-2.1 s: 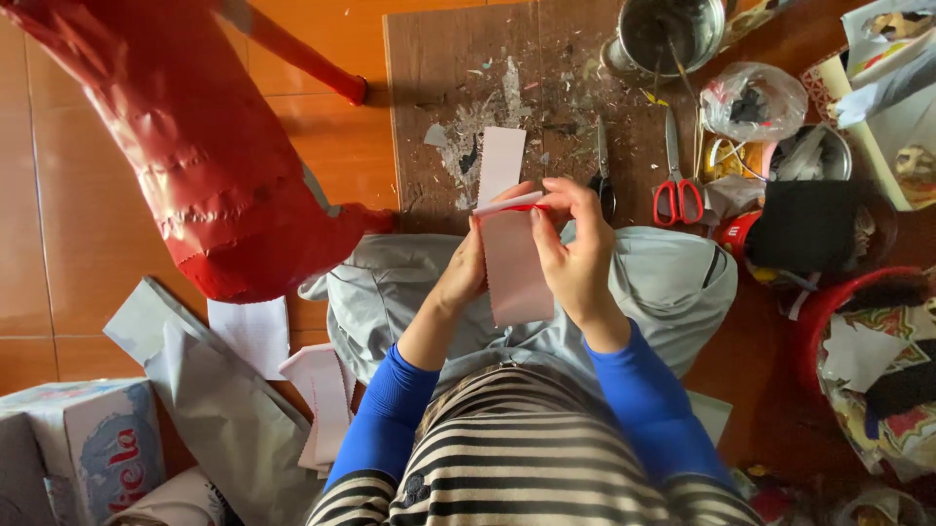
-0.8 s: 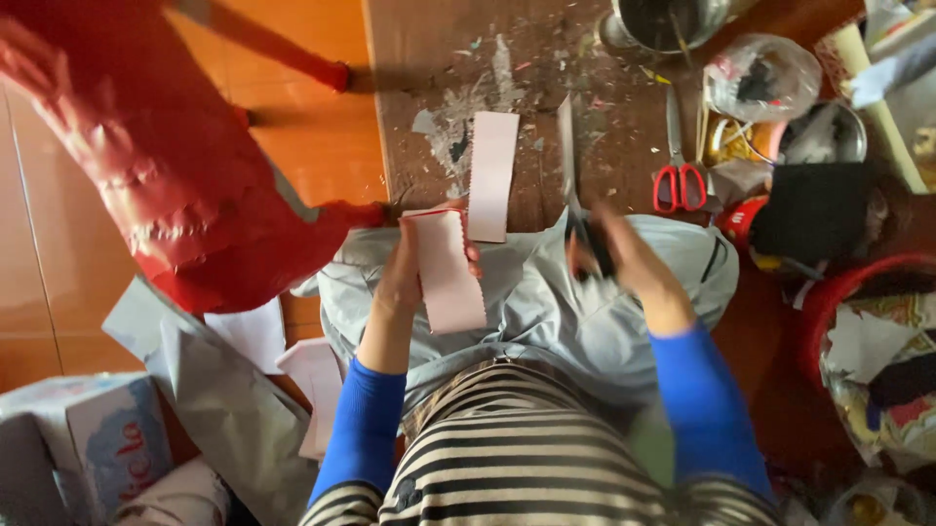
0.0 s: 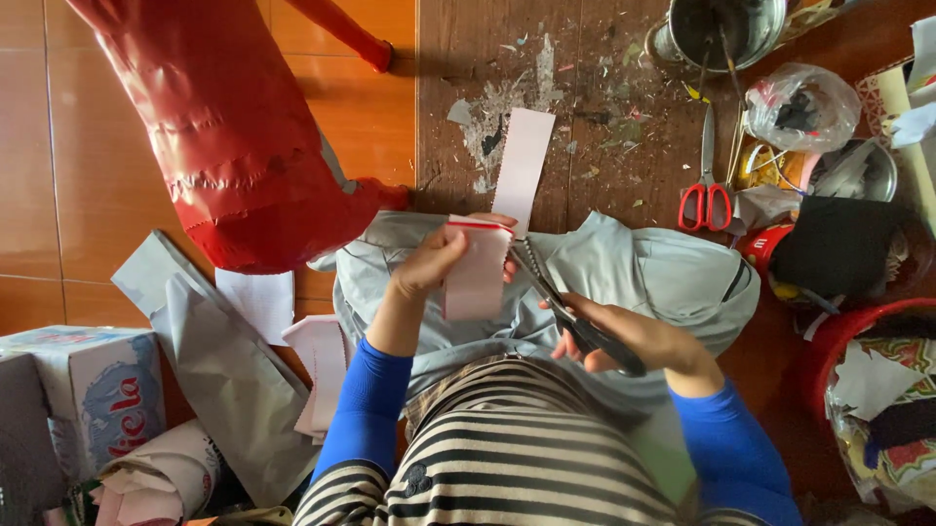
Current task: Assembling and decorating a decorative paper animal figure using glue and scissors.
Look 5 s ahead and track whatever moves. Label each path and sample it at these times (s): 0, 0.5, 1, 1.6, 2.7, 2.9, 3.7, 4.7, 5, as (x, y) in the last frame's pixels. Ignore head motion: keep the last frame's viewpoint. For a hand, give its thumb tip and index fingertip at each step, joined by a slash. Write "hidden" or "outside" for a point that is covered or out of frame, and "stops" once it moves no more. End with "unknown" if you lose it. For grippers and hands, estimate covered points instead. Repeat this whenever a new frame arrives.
black-handled pinking shears: (563, 307) (552, 311) (544, 310) (582, 235) (470, 345) (484, 351) (546, 310) (611, 139) (618, 131)
stack of red-and-white paper strips: (477, 267) (473, 289) (475, 288) (500, 272) (497, 251) (478, 243) (474, 273) (459, 257) (493, 198)
left hand: (450, 225)/(505, 220) (502, 283)/(523, 287) (511, 288)/(527, 298) (524, 254)/(551, 228) (494, 228)/(524, 229) (476, 221)/(505, 222) (473, 280)/(490, 288) (472, 238)/(492, 235) (506, 192)/(532, 182)
right hand: (589, 371)/(544, 295) (608, 361)/(533, 315) (575, 362)/(521, 299) (538, 286)/(568, 212) (492, 333)/(465, 326) (499, 355)/(483, 327) (594, 348)/(522, 317) (589, 167)/(625, 131) (518, 218)/(508, 207)

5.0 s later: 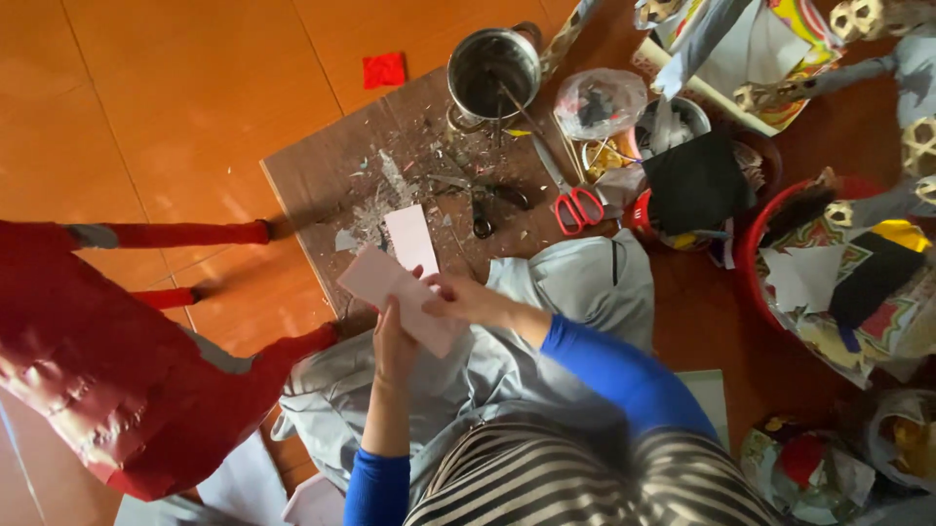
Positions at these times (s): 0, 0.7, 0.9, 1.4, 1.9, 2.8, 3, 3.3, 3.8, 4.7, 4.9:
stack of red-and-white paper strips: (402, 300) (543, 173) (564, 174) stops
thin wooden glue stick: hidden hidden hidden hidden (499, 111) (372, 283) (350, 289) (384, 317) (410, 322) (375, 262) (349, 276)
red-and-white serrated paper strip: hidden hidden (471, 202) (440, 255) (417, 267) (408, 272) (412, 274) (410, 267) stops
left hand: (398, 297)/(419, 274) (454, 330)/(458, 319) (448, 301)/(434, 273) (426, 276)/(430, 274) (425, 286)/(430, 277) (418, 291)/(415, 281) (421, 292)/(421, 282) (418, 283)/(427, 278) stops
right hand: (429, 306)/(418, 300) (560, 178)/(564, 169) (498, 220)/(496, 218) (481, 161)/(482, 161) (527, 145)/(528, 128) (451, 269)/(431, 261) (437, 274)/(413, 268) (466, 313)/(449, 297) (489, 322)/(482, 312) (448, 276)/(426, 253) (427, 281)/(406, 263)

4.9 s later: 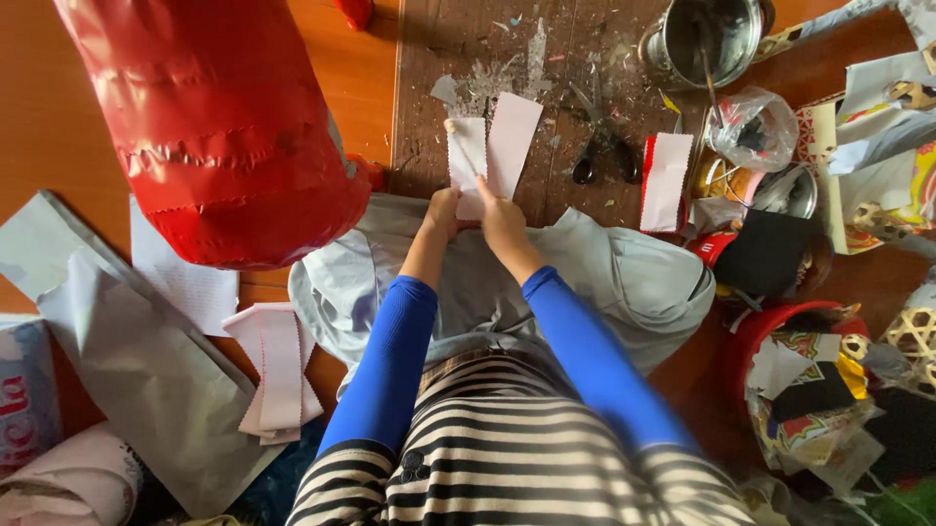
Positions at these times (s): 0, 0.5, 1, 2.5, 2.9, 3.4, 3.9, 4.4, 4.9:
thin wooden glue stick: (465, 150) (682, 52) hidden hidden hidden hidden hidden hidden hidden
red-and-white serrated paper strip: (467, 167) (468, 154) (473, 156) outside outside outside outside outside hidden
left hand: (461, 188)/(473, 187) (462, 172)/(474, 166) (465, 178)/(466, 159) outside outside outside outside outside (461, 173)/(467, 166)
right hand: (492, 201)/(486, 171) (682, 77)/(662, 88) (495, 194)/(485, 187) outside outside outside outside (346, 44)/outside (512, 186)/(522, 189)

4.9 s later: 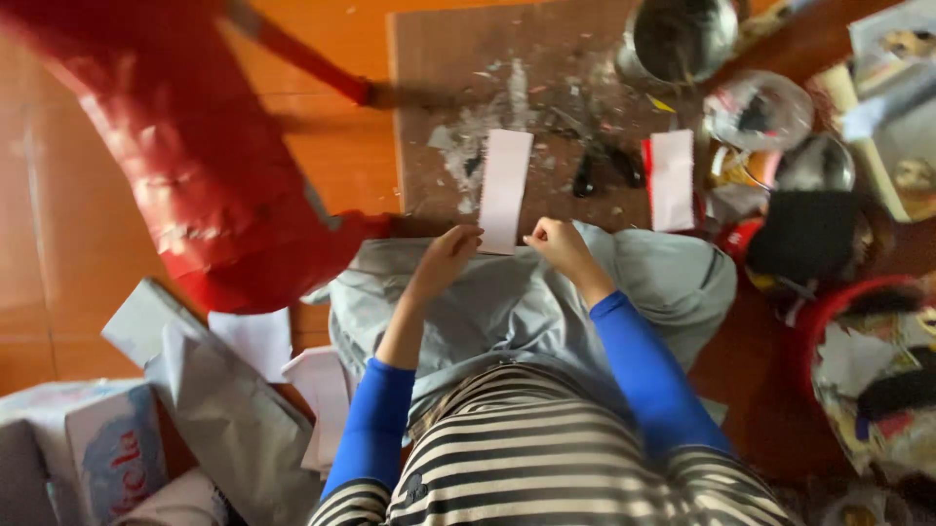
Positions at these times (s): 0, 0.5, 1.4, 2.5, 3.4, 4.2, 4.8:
stack of red-and-white paper strips: (670, 180) (679, 180) (649, 181) stops
thin wooden glue stick: hidden hidden hidden (487, 184) (481, 260) (444, 196) (440, 181)
red-and-white serrated paper strip: hidden hidden (480, 208) (458, 209) stops
left hand: (473, 241)/(478, 233) (491, 249)/(499, 245) (470, 220)/(467, 214) (456, 217)/(457, 207) (458, 222)/(470, 217) stops
right hand: (528, 237)/(539, 237) (679, 190)/(707, 177) (623, 129)/(626, 133) (531, 215)/(521, 197) (522, 289)/(509, 274) (485, 237)/(470, 212) (477, 224)/(463, 204)

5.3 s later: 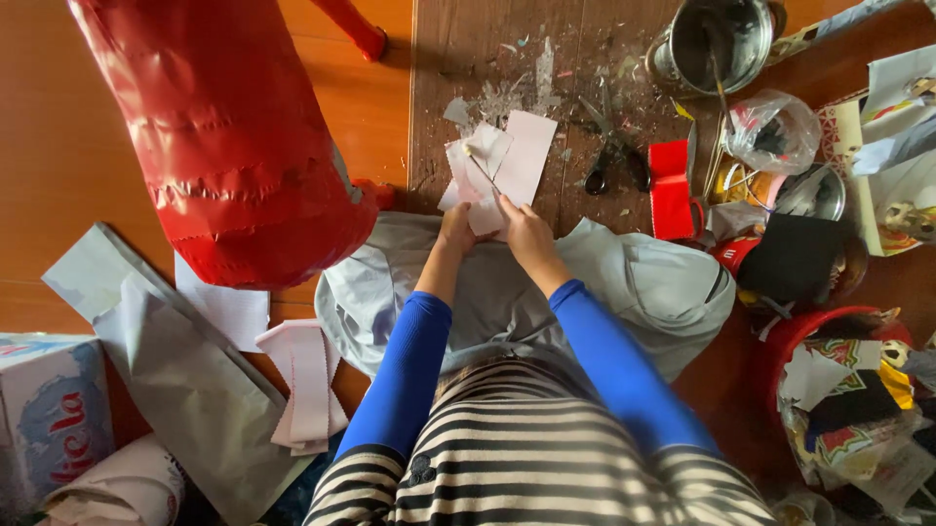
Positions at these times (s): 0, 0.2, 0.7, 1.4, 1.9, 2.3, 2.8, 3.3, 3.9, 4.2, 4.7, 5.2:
thin wooden glue stick: (484, 172) hidden hidden hidden hidden hidden hidden hidden hidden hidden hidden (743, 13)
red-and-white serrated paper strip: (474, 186) (475, 181) (503, 141) (383, 129) outside outside outside outside outside hidden hidden hidden
red-and-white serrated paper strip: (491, 148) (491, 148) (491, 148) (491, 148) (491, 148) (491, 148) (491, 148) (491, 148) (491, 148) (491, 148) (480, 122) (483, 140)
left hand: (471, 200)/(484, 195) (470, 198)/(483, 192) (479, 159)/(500, 155) (321, 113)/(320, 103) outside outside outside unknown
right hand: (514, 214)/(501, 191) (557, 176)/(553, 147) (592, 141)/(578, 103) (422, 134)/(416, 119) outside outside outside outside outside (449, 136)/(443, 122) (594, 148)/(596, 136) (733, 47)/(734, 47)

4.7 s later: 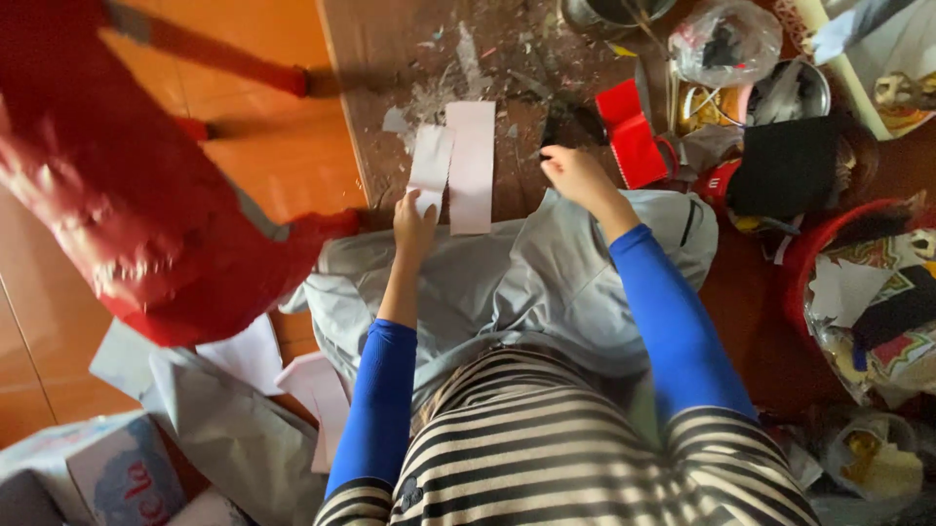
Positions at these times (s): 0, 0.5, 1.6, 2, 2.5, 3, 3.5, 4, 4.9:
thin wooden glue stick: hidden outside (437, 184) (437, 216) (484, 241) (408, 182) (397, 181) (442, 176) hidden
red-and-white serrated paper strip: (429, 169) (438, 180) (428, 188) (426, 190) (424, 185) (430, 189) (423, 187) (424, 191) (366, 196)
left hand: (434, 205)/(417, 190) (439, 201)/(422, 206) (433, 207)/(423, 198) (429, 204)/(440, 199) (427, 203)/(438, 196) (430, 208)/(440, 203) (427, 208)/(439, 203) (426, 210)/(437, 203) (344, 198)/(314, 172)
right hand: (541, 165)/(540, 152) (642, 32)/(645, 31) (474, 202)/(458, 190) (485, 235)/(464, 220) (509, 258)/(500, 246) (449, 210)/(433, 194) (445, 213)/(425, 195) (472, 193)/(456, 175) (383, 171)/(376, 167)

